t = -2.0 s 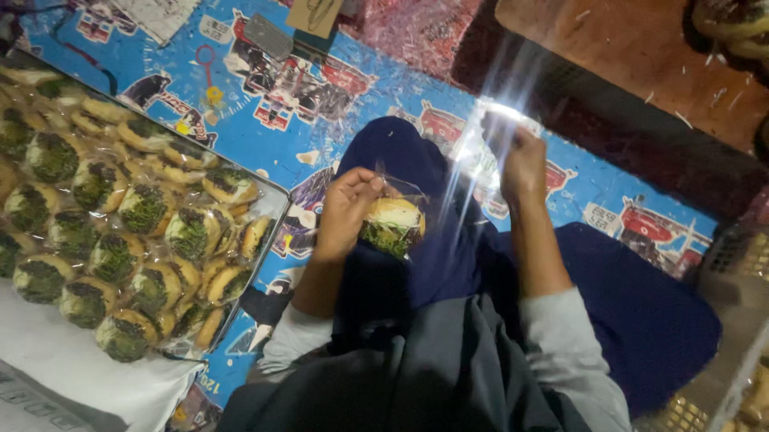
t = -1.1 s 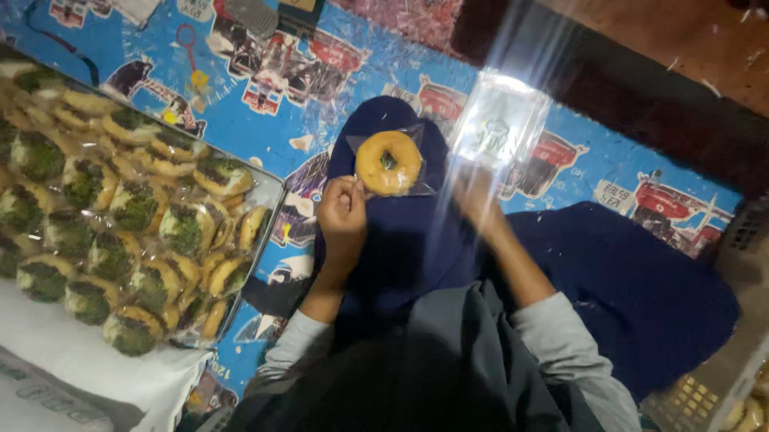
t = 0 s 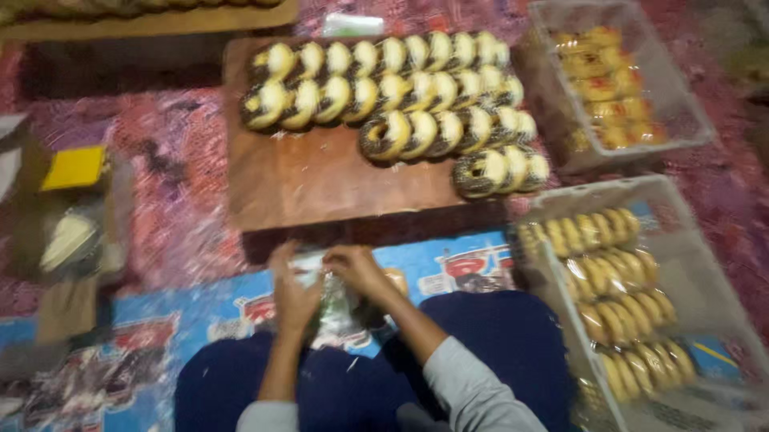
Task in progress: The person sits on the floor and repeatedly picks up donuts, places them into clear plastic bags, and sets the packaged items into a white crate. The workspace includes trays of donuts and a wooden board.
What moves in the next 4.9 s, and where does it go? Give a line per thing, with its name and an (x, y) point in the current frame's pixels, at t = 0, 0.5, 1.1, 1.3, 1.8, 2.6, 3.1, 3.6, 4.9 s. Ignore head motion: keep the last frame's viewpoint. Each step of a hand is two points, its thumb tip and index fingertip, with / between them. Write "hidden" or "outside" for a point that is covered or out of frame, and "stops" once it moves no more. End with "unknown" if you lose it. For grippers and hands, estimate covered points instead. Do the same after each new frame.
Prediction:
chocolate and cheese donut: (384, 136) (384, 136) (384, 136) (379, 145) (310, 242) (344, 192) (307, 263) (251, 418) (225, 364)
clear plastic bag with green logo: (315, 274) (334, 279) (288, 236) (275, 224) (277, 229) (344, 187) (298, 270) (234, 431) (220, 369)
left hand: (322, 269)/(299, 247) (328, 264)/(326, 255) (276, 234)/(277, 220) (241, 230)/(274, 215) (316, 189)/(337, 176) (363, 244)/(329, 223) (342, 341)/(324, 303) (202, 400)/(207, 387) (192, 403)/(201, 408)
right hand: (326, 271)/(326, 264) (332, 274)/(331, 244) (372, 193)/(381, 168) (372, 177)/(382, 113) (323, 275)/(340, 220) (351, 231)/(366, 182) (332, 293)/(331, 246) (229, 414)/(229, 399) (265, 336)/(268, 341)

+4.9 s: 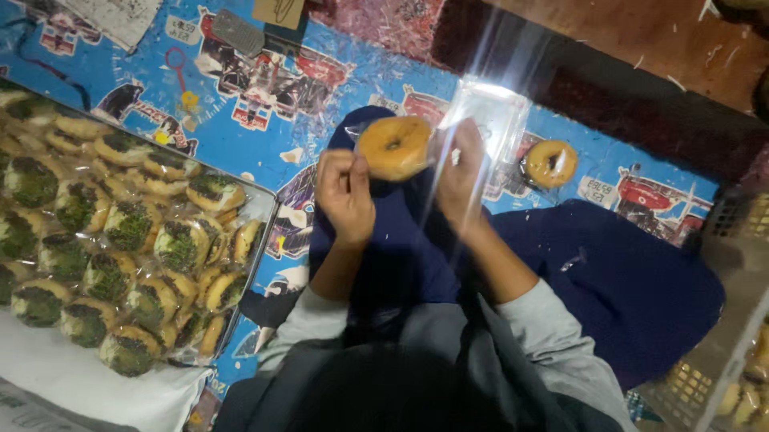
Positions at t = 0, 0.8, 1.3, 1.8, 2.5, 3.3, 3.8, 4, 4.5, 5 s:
chocolate and cheese donut: (394, 148) (544, 169) (548, 176) stops
chocolate and cheese donut: outside outside outside outside (721, 27) (583, 59) (445, 141) (380, 216) (392, 213) (393, 209)
clear plastic bag with green logo: (394, 148) (545, 169) (548, 176) stops
clear plastic bag with green logo: hidden hidden (495, 133) (572, 53) (536, 24) (572, 51) (443, 140) (383, 207) (396, 205) (394, 211)
left hand: (358, 162)/(361, 172) (478, 108)/(473, 103) (496, 94)/(488, 48) (548, 99)/(528, 43) (489, 6)/(544, 2) (562, 117)/(543, 92) (443, 157)/(450, 149) (369, 168)/(379, 164) (373, 187)/(379, 181) (342, 163)/(375, 162)
right hand: (446, 144)/(442, 152) (562, 157)/(591, 152) (526, 112)/(530, 100) (547, 102)/(593, 53) (675, 60)/(746, 7) (561, 109)/(619, 61) (473, 163)/(479, 137) (399, 194)/(405, 185) (440, 131)/(427, 127) (426, 184)/(413, 176)

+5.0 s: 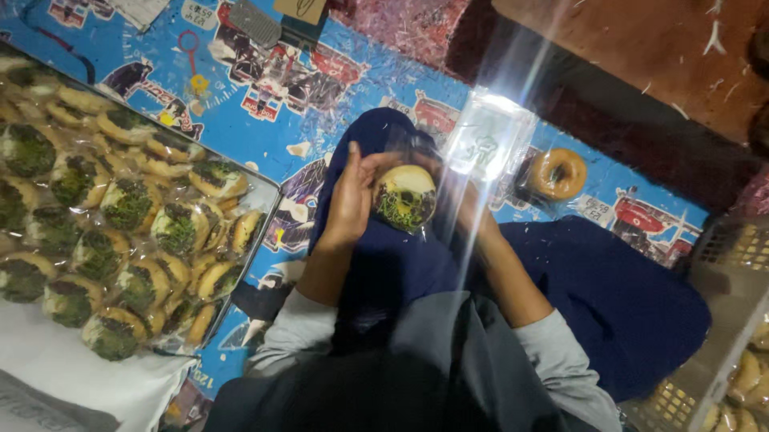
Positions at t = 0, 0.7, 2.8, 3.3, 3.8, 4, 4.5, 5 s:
chocolate and cheese donut: (405, 198) (425, 181) hidden hidden hidden hidden hidden hidden
chocolate and cheese donut: outside outside outside outside outside outside (748, 159) (622, 103)
clear plastic bag with green logo: (405, 200) (424, 182) hidden hidden hidden hidden hidden hidden
clear plastic bag with green logo: hidden hidden hidden (570, 136) (641, 124) (629, 98) (596, 79) (622, 88)
left hand: (357, 148)/(389, 149) (394, 188)/(389, 196) (502, 132)/(512, 129) (554, 91)/(555, 62) (646, 98)/(650, 79) (626, 72)/(630, 71) (563, 51)/(598, 50) (602, 108)/(631, 102)
right hand: (437, 175)/(423, 167) (465, 189)/(467, 192) (583, 166)/(620, 141) (603, 139)/(626, 110) (611, 169)/(636, 129) (740, 162)/outside (724, 195)/outside (614, 142)/(696, 108)

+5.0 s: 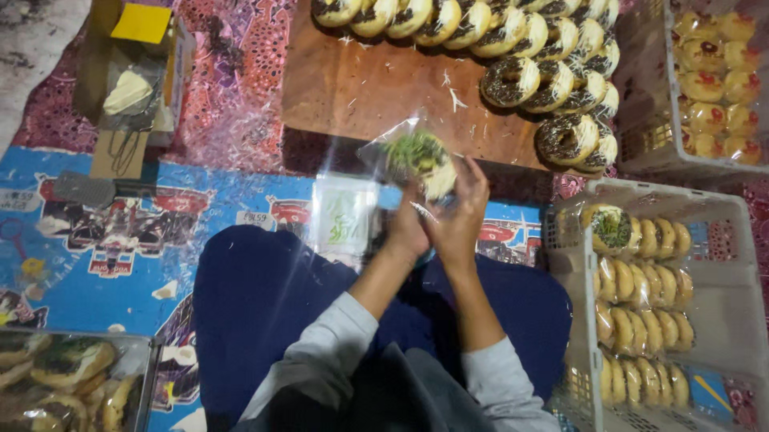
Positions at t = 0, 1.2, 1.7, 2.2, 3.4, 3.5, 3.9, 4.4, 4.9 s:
donut in clear bag: (417, 229) (417, 229) (417, 229) (417, 229) (417, 229) (417, 229) (416, 239) (474, 236) (623, 270)
chocolate and cheese donut: (421, 163) (252, 315) (271, 304) (259, 287) (314, 256) (370, 239) (414, 223) (480, 247) (640, 274)
clear plastic bag with green logo: (413, 154) (254, 309) (271, 298) (260, 283) (314, 255) (370, 239) (414, 223) (480, 248) (640, 274)
left hand: (412, 169)/(434, 157) (223, 280)/(230, 266) (247, 285)/(250, 278) (216, 274)/(218, 258) (287, 273)/(288, 278) (340, 247)/(333, 249) (413, 228)/(412, 227) (457, 292)/(479, 253) (356, 207)/(356, 204)
right hand: (422, 195)/(457, 157) (249, 298)/(249, 290) (279, 256)/(273, 238) (299, 275)/(286, 266) (354, 253)/(356, 241) (382, 230)/(398, 221) (431, 215)/(432, 216) (502, 229)/(484, 225) (660, 289)/(647, 287)

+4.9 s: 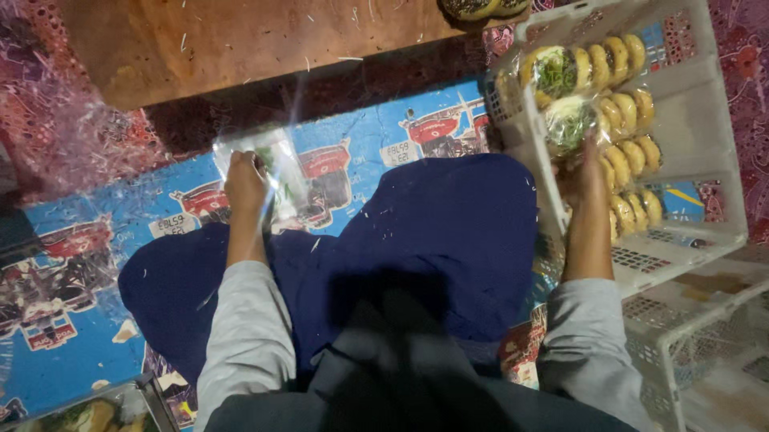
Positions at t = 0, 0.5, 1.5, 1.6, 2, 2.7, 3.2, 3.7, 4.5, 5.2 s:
chocolate and cheese donut: outside outside outside outside outside outside (259, 82) (251, 96) (180, 329) (167, 323)
clear plastic bag with green logo: (264, 174) (255, 172) (285, 157) (287, 153) (304, 83) (238, 46) (242, 61) (233, 91) (167, 332) (153, 321)
left hand: (260, 167)/(258, 164) (239, 163)/(242, 154) (263, 145)/(237, 109) (258, 132)/(234, 109) (306, 143)/(258, 103) (191, 44)/(216, 21) (166, 87)/(194, 32) (301, 160)/(295, 155) (135, 322)/(148, 309) (118, 337)/(120, 322)
right hand: (610, 133)/(598, 132) (532, 62)/(531, 53) (301, 138)/(294, 126) (314, 147)/(319, 100) (318, 141)/(312, 82) outside (276, 135)/(289, 51) (290, 133)/(271, 73) (170, 310)/(162, 298) (217, 234)/(211, 217)

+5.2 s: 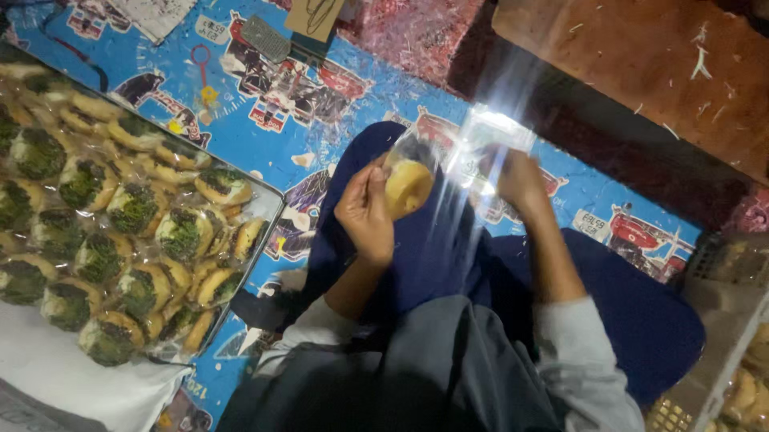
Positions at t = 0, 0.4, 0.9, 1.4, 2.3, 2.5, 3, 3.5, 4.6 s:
chocolate and cheese donut: (406, 187) (406, 204) (396, 219) (415, 217) (399, 210) (414, 154) (473, 173) (539, 188) (597, 176)
clear plastic bag with green logo: (410, 178) (407, 203) (398, 216) (415, 215) (399, 207) (414, 154) (472, 174) (538, 189) (597, 176)
clear plastic bag with green logo: hidden hidden hidden hidden hidden hidden hidden (487, 162) (637, 111)
left hand: (385, 167)/(392, 159) (363, 154)/(397, 154) (378, 173)/(385, 177) (392, 179)/(401, 185) (375, 157)/(381, 164) (367, 159)/(371, 169) (448, 168)/(444, 170) (491, 142)/(489, 139) (619, 101)/(625, 83)
right hand: (466, 161)/(468, 147) (432, 183)/(423, 169) (507, 145)/(505, 135) (446, 164)/(445, 166) (434, 185)/(434, 180) (460, 171)/(457, 182) (491, 166)/(497, 162) (553, 158)/(580, 150) (598, 157)/(617, 119)

